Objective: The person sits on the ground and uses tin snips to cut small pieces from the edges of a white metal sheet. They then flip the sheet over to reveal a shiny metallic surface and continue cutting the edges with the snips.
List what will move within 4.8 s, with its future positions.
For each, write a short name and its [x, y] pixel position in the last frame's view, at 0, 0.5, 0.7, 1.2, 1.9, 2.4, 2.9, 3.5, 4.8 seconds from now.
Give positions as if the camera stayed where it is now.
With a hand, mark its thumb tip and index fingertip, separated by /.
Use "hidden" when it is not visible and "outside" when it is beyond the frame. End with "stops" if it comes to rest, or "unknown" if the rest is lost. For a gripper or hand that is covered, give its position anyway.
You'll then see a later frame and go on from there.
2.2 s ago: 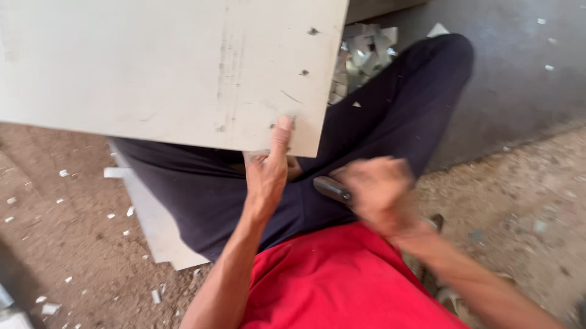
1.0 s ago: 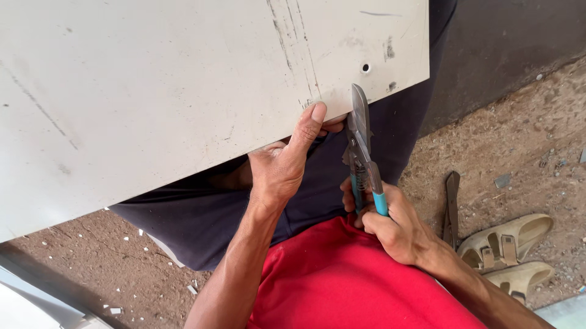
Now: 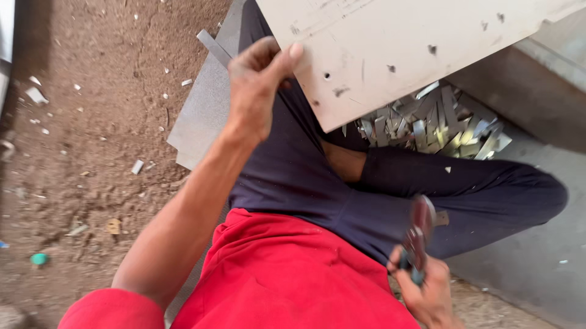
large white metal sheet: [385, 41] [335, 27] [330, 29] [339, 34] [369, 18] [360, 17] outside outside [398, 68]
teal-handled tin snips: [417, 242] [328, 150] [331, 145] [335, 142] [365, 142] [389, 205] [344, 150] [310, 97] [401, 191]
white metal offcut with dark spot: hidden [276, 79] [272, 72] [286, 87] [338, 99] [269, 81] hidden hidden hidden
left hand: [307, 48]/[305, 55] [277, 92]/[283, 92] [274, 89]/[280, 90] [290, 101]/[291, 116] [346, 109]/[346, 121] [286, 86]/[286, 72] [244, 71]/[257, 71] [188, 56]/[204, 47] [441, 148]/[436, 145]
right hand: [397, 269]/[390, 257] [334, 203]/[315, 167] [340, 193]/[325, 170] [343, 182]/[335, 174] [370, 171]/[368, 166] [388, 232]/[385, 226] [360, 195]/[339, 166] [326, 125]/[319, 121] [370, 224]/[370, 192]

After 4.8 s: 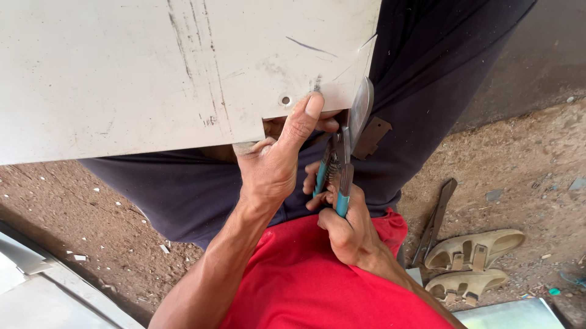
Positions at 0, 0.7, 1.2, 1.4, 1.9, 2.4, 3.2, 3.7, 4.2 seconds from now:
large white metal sheet: [183, 73] [136, 94] [131, 132] [136, 130] [49, 132] outside outside outside outside
teal-handled tin snips: [343, 154] [312, 157] [288, 151] [290, 151] [356, 184] [358, 197] [358, 182] [354, 210] [349, 244]
left hand: [315, 110]/[318, 100] [278, 131]/[279, 127] [166, 176]/[163, 151] [173, 180]/[173, 155] [126, 177]/[124, 152] [66, 198]/[88, 186] outside [305, 285]/[300, 229] unknown
right hand: [330, 218]/[313, 180] [294, 194]/[289, 193] [319, 190]/[305, 177] [319, 182]/[313, 177] [376, 219]/[370, 218] [380, 191]/[378, 191] [380, 184]/[379, 170] [259, 220]/[245, 196] [231, 199]/[230, 160]

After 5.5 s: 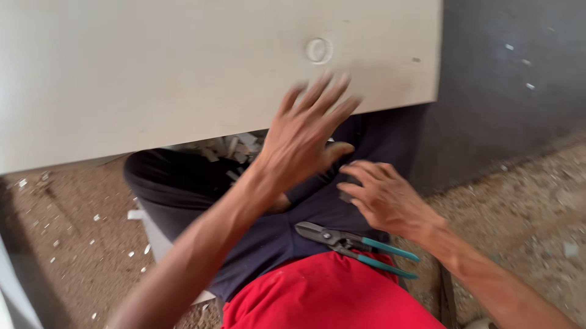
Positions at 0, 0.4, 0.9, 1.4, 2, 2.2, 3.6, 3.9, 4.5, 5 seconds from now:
large white metal sheet: [211, 69] [258, 76] [268, 71] [281, 74] [286, 73] [282, 79] [192, 143] [207, 134] [237, 103] [258, 99]
teal-handled tin snips: [348, 245] [348, 245] [348, 245] [348, 245] [348, 245] [348, 245] [335, 154] [345, 151] [341, 183] [350, 174]
small brown notched metal plate: [348, 190] [447, 117] [436, 113] [425, 110] [361, 127] hidden [389, 139] stops
left hand: [337, 151]/[343, 107] [331, 114]/[379, 89] [336, 110]/[385, 77] [335, 107]/[382, 81] [352, 109]/[396, 76] [345, 111]/[386, 87] [236, 169]/[245, 162] [241, 165]/[246, 157] [298, 116]/[304, 115] [314, 117]/[317, 112]
right hand: [355, 196]/[348, 181] [441, 127]/[448, 118] [390, 88]/[389, 91] [425, 112]/[428, 107] [389, 109]/[389, 110] [425, 127]/[431, 122] [373, 181]/[354, 166] [376, 173]/[382, 172] [337, 229]/[321, 203] [331, 208]/[322, 195]

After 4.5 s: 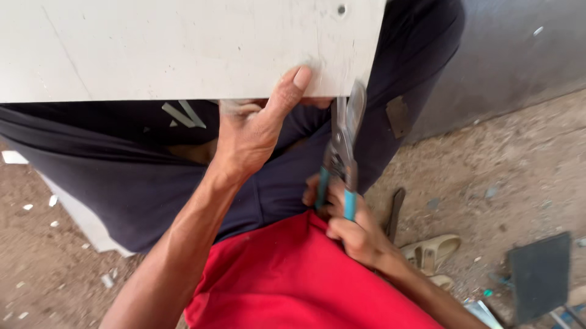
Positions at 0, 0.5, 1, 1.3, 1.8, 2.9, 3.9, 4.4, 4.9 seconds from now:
large white metal sheet: [188, 50] [228, 40] [207, 31] [196, 20] outside outside outside [173, 17] [200, 25]
teal-handled tin snips: [342, 155] [355, 137] [347, 131] [349, 120] [370, 88] [419, 133] [349, 74] [398, 160] [324, 92]
left hand: [305, 83]/[311, 74] [328, 80]/[331, 68] [318, 95]/[317, 95] [318, 98]/[318, 106] [323, 87]/[323, 91] [296, 122]/[296, 90] [348, 5]/outside [256, 67]/[259, 66] [237, 98]/[202, 60]
right hand: [342, 228]/[318, 186] [333, 198]/[320, 176] [330, 185]/[317, 172] [326, 172]/[315, 157] [361, 137]/[353, 124] [382, 179]/[371, 172] [312, 145]/[296, 134] [415, 200]/[394, 178] [397, 118]/[368, 89]

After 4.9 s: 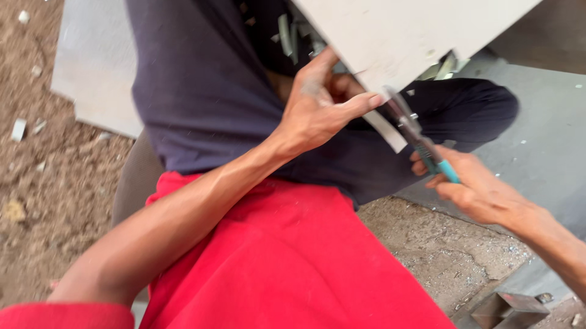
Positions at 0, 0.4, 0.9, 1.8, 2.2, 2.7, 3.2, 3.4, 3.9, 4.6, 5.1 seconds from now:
large white metal sheet: [407, 32] [403, 39] [423, 38] [482, 20] [501, 37] outside [479, 36] [469, 33] [450, 14] outside outside
teal-handled tin snips: [418, 139] [425, 129] [416, 130] [415, 171] [424, 167] [419, 210] [421, 169] [425, 154] [435, 147] [439, 136] [380, 186]
short white metal offcut: hidden [379, 82] [381, 95] hidden hidden hidden hidden hidden hidden hidden hidden
left hand: [377, 98]/[369, 49] [377, 94]/[370, 39] [378, 104]/[382, 74] [462, 116]/[459, 107] [480, 121]/[475, 111] outside [445, 70]/[435, 74] [438, 72]/[427, 77] [435, 72]/[427, 71] [456, 92]/[450, 77] [459, 106]/[450, 96]
right hand: [441, 189]/[420, 155] [447, 171]/[438, 164] [438, 169]/[431, 163] [376, 213]/[370, 187] [390, 205]/[383, 190] [393, 237]/[384, 232] [411, 224]/[394, 200] [422, 209]/[407, 188] [425, 201]/[410, 188] [402, 158]/[400, 152] [358, 223]/[351, 217]

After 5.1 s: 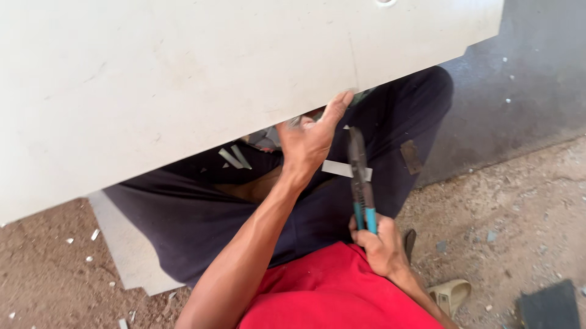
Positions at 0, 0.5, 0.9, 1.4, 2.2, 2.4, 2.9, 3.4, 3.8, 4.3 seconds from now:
large white metal sheet: [201, 78] [193, 66] [88, 147] [25, 204] [63, 161] [80, 160] [63, 150] [48, 146] [48, 146] [85, 128]
teal-handled tin snips: [361, 185] [389, 173] [330, 166] [265, 147] [293, 156] [288, 147] [316, 127] [333, 215] stops
left hand: [342, 96]/[336, 89] outside/[13, 172] [160, 149]/[166, 142] [126, 179]/[143, 165] [240, 118]/[241, 108] [249, 119]/[249, 107] [220, 88]/[233, 93] [261, 113]/[253, 96] [7, 236]/outside [107, 225]/[101, 225]
right hand: [361, 230]/[354, 227] [363, 218]/[355, 211] [338, 211]/[325, 206] [296, 190]/[279, 175] [281, 218]/[270, 205] [287, 212]/[282, 206] [358, 171]/[360, 159] [347, 178]/[352, 160] [331, 123]/[328, 103] [400, 138]/[414, 125]

